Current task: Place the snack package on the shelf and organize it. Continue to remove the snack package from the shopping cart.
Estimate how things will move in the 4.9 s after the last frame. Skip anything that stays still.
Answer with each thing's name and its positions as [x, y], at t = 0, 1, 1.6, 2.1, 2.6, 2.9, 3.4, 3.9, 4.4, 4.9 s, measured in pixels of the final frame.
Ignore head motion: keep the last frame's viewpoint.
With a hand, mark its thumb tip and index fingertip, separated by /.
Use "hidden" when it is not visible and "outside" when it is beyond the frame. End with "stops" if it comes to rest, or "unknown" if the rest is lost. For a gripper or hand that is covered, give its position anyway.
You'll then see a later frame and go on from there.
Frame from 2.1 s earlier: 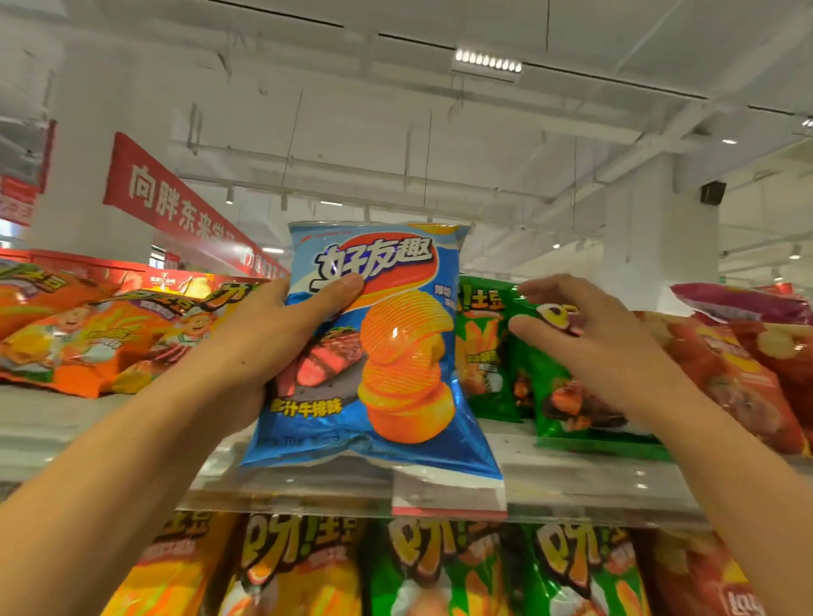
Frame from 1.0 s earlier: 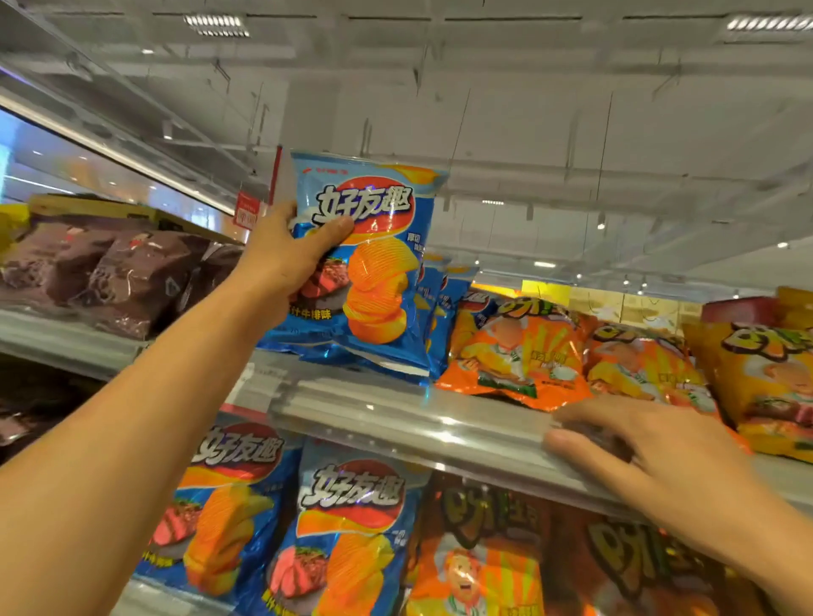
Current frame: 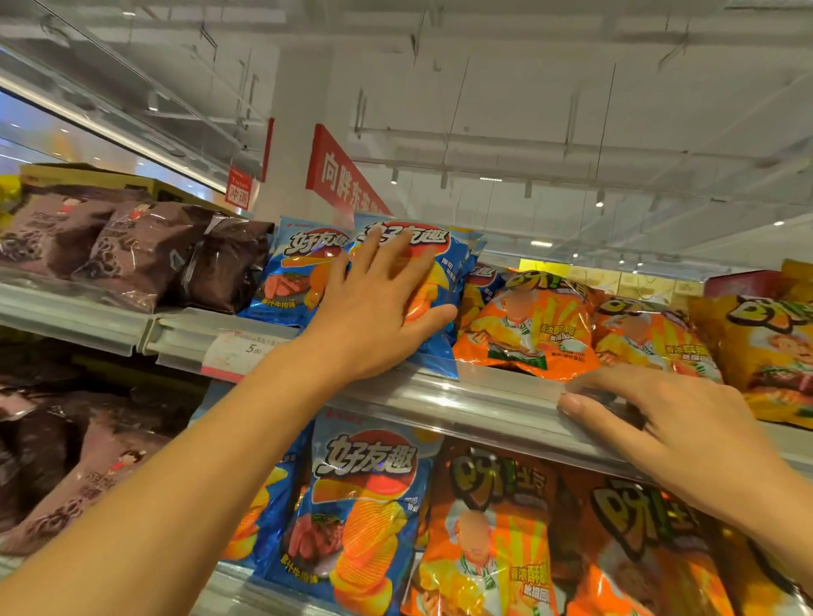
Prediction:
blue chip bag: [409, 290] hidden hidden hidden hidden hidden hidden hidden hidden [416, 271]

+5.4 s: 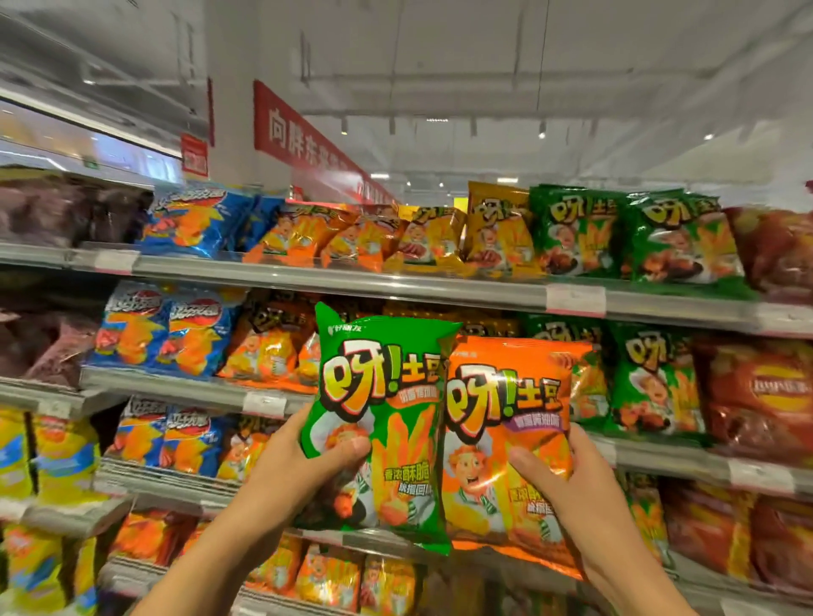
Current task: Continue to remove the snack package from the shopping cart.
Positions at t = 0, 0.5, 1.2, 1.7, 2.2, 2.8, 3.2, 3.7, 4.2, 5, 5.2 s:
green potato snack bag: [377, 425] [278, 321] [222, 306] [172, 270] [112, 246] [127, 266] [121, 272] [280, 256] [530, 188] [589, 237] [590, 230]
orange potato snack bag: [511, 447] [369, 325] [281, 307] [230, 246] [267, 196] [228, 222] [225, 225] [225, 221] hidden hidden hidden
left hand: [363, 444]/[359, 407] [270, 333]/[267, 309] [210, 312]/[228, 299] [156, 275]/[181, 268] [100, 254]/[112, 242] [107, 270]/[124, 257] [109, 277]/[127, 267] [268, 266]/[289, 254] [531, 199]/[522, 188] [601, 244]/[571, 235] [609, 250]/[596, 211]
right hand: [504, 443]/[518, 411] [381, 335]/[403, 321] [310, 317]/[335, 310] [289, 248]/[318, 250] [301, 192]/[310, 193] [264, 228]/[274, 224] [269, 220]/[295, 223] [386, 248]/[410, 237] [597, 283]/[624, 267] [612, 288]/[621, 265] [610, 288]/[619, 267]

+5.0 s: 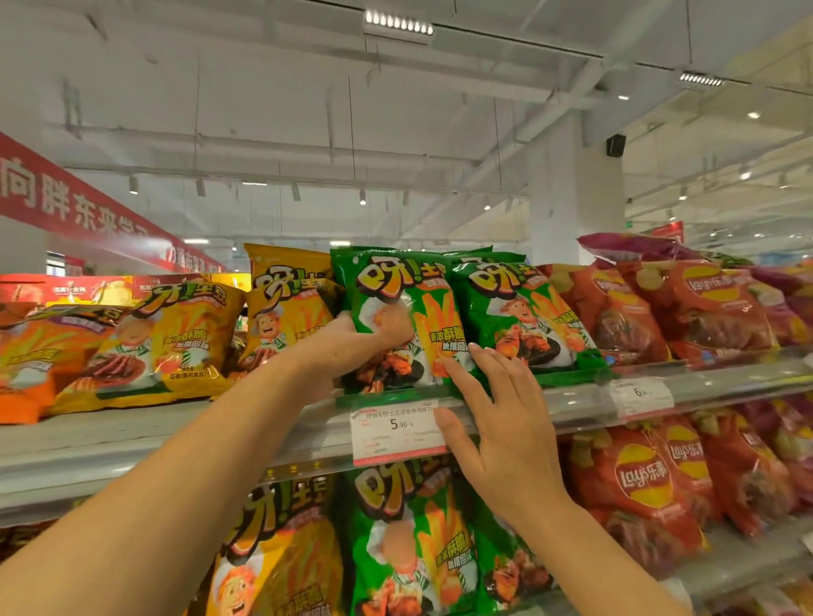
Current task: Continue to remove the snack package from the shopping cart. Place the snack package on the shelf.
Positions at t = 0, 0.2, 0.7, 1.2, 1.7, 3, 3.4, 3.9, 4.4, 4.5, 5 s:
left hand: [419, 329]/[380, 313] [431, 339]/[403, 280] [465, 459]/[451, 389] outside outside outside outside outside outside outside outside
right hand: [445, 398]/[450, 355] [444, 399]/[448, 358] [483, 527]/[510, 454] outside outside outside outside outside outside outside outside

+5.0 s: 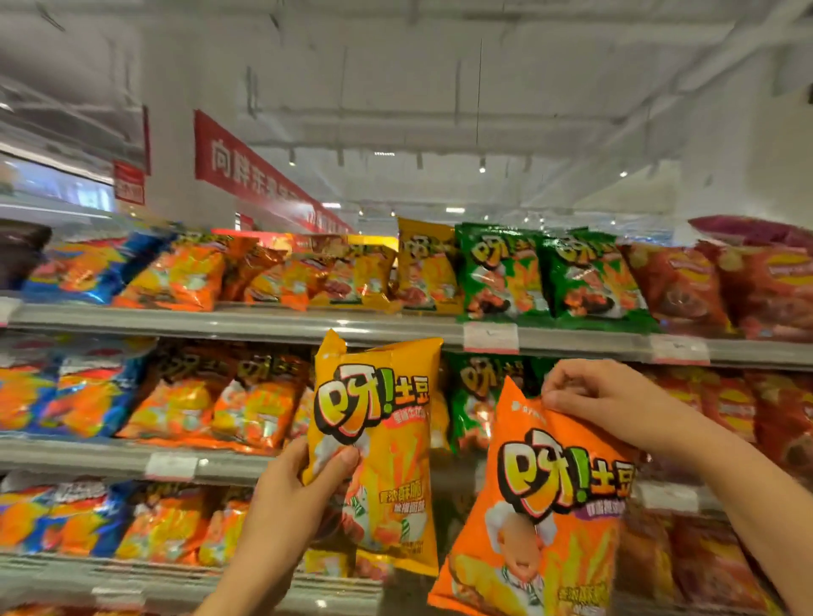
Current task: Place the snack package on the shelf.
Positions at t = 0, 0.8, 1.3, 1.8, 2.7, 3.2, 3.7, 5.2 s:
orange potato snack bag: [546, 508] [326, 277] [298, 264] [293, 278] [276, 285] stops
yellow potato snack bag: [377, 447] [178, 235] [164, 225] [168, 234] [252, 223] [394, 251] [409, 275] [410, 297]
left hand: [346, 446]/[347, 440] [158, 231]/[158, 239] [153, 216]/[147, 226] [159, 223]/[162, 235] [240, 212]/[245, 222] [384, 235]/[385, 247] [410, 272]/[409, 271] [413, 420]/[409, 384]
right hand: [533, 393]/[536, 398] [319, 183]/[324, 189] [293, 201]/[297, 205] [274, 258]/[308, 238] [314, 279]/[318, 280] [439, 290]/[441, 269] [423, 310]/[429, 276] [491, 429]/[511, 393]

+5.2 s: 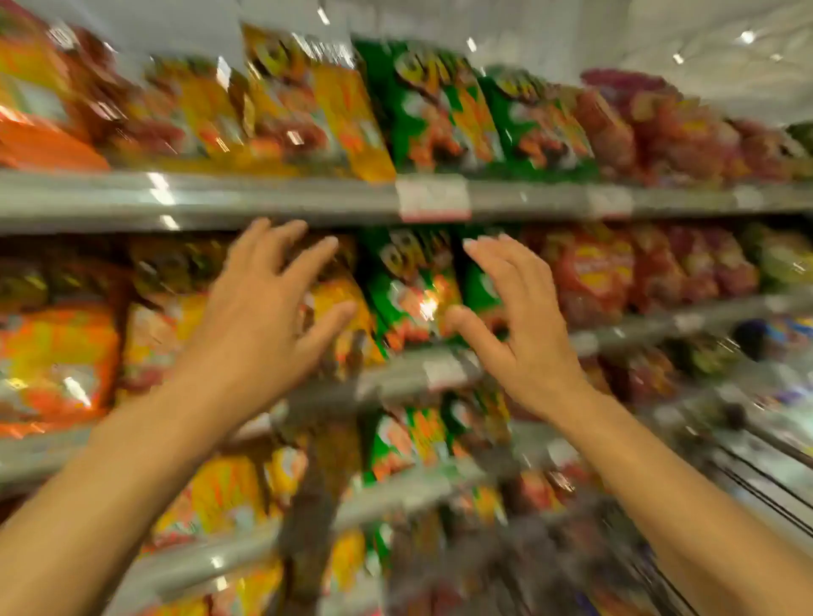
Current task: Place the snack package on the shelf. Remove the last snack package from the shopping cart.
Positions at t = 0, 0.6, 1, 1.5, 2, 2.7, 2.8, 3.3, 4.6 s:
blue chip bag: hidden [611, 612] [611, 612] [611, 612] outside [619, 609] [617, 592] [649, 552] outside
yellow potato snack bag: hidden outside outside outside outside outside outside [727, 604] outside
left hand: [353, 322]/[326, 270] [629, 551]/[612, 509] [645, 556]/[629, 542] [625, 594]/[612, 582] outside/[615, 593] [627, 598]/[616, 590] [628, 580]/[612, 570] [677, 545]/[646, 533] outside
right hand: [463, 313]/[478, 261] [785, 577]/[795, 548] [694, 607]/outside outside outside outside outside [751, 584]/[752, 586] outside

